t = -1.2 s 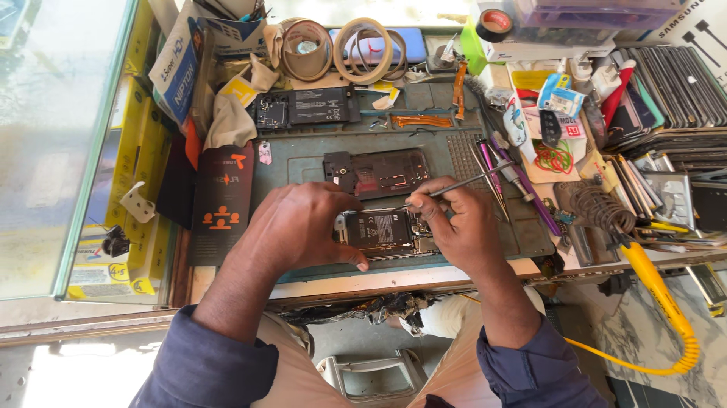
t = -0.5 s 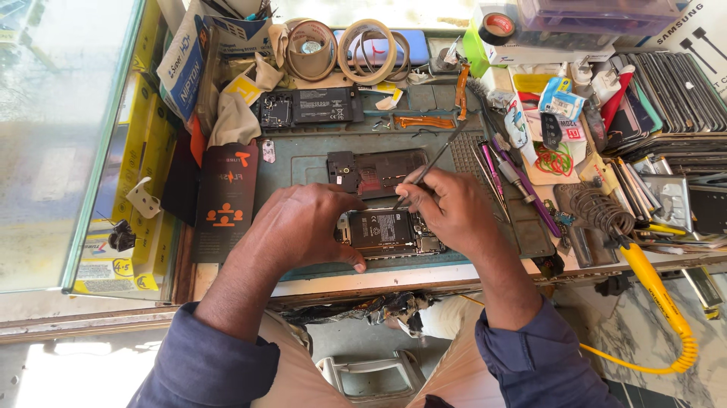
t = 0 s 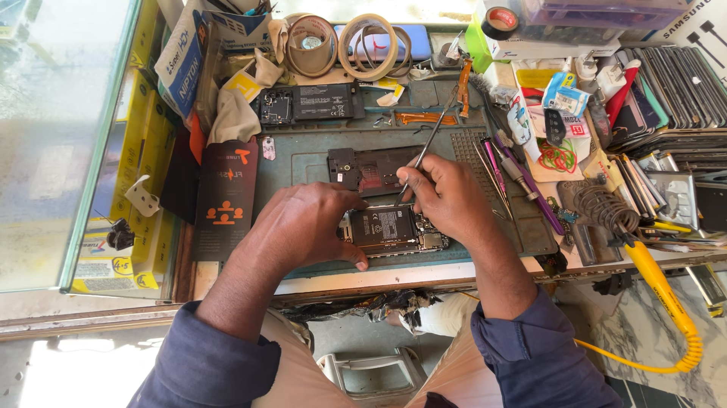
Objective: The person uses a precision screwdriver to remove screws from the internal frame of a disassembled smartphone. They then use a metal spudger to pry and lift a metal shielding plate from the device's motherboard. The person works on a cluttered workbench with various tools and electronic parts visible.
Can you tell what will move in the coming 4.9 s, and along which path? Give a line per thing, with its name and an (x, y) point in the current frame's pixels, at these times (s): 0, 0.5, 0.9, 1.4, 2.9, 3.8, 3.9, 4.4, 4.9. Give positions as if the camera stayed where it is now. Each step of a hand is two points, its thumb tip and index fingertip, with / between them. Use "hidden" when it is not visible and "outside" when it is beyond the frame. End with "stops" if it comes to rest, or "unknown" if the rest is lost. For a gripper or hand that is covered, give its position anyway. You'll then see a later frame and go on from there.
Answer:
metal spudger: (424, 153) (425, 147) (511, 196) (505, 202) (519, 247) (525, 236) (525, 235) (525, 234) (527, 227)
left hand: (361, 266)/(361, 209) (359, 270)/(358, 211) (366, 272)/(364, 205) (408, 262)/(376, 234) (415, 270)/(418, 197) (408, 265)/(417, 199) stops
right hand: (400, 175)/(403, 181) (400, 173)/(404, 180) (463, 203)/(458, 204) (462, 208)/(456, 207) (476, 242)/(470, 240) (487, 228)/(475, 222) stops

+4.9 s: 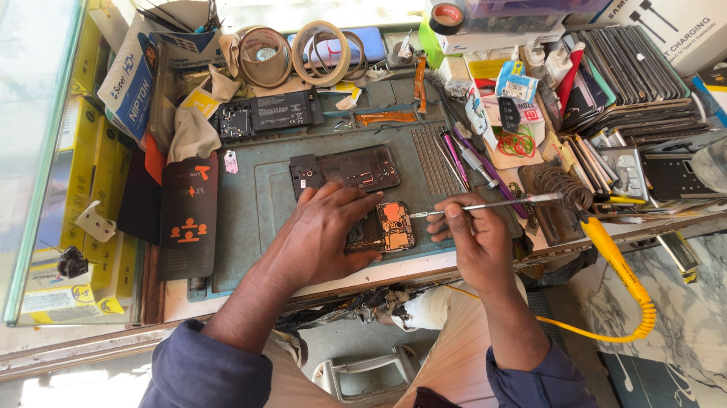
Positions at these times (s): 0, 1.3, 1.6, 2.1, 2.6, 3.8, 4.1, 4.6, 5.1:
metal spudger: (486, 206) (457, 167) (458, 166) (460, 165) (463, 163) (434, 156) (441, 166) (440, 177) (440, 177)
left hand: (371, 260)/(378, 193) (370, 261)/(381, 214) (370, 260)/(379, 217) (371, 261)/(379, 211) (372, 261)/(382, 200) (371, 260)/(378, 198) stops
right hand: (452, 209)/(440, 209) (430, 179)/(423, 187) (429, 179)/(423, 187) (434, 177)/(427, 185) (438, 176)/(429, 184) (422, 180)/(437, 151) (433, 181)/(444, 157) (448, 178)/(456, 163) (479, 199)/(478, 189)

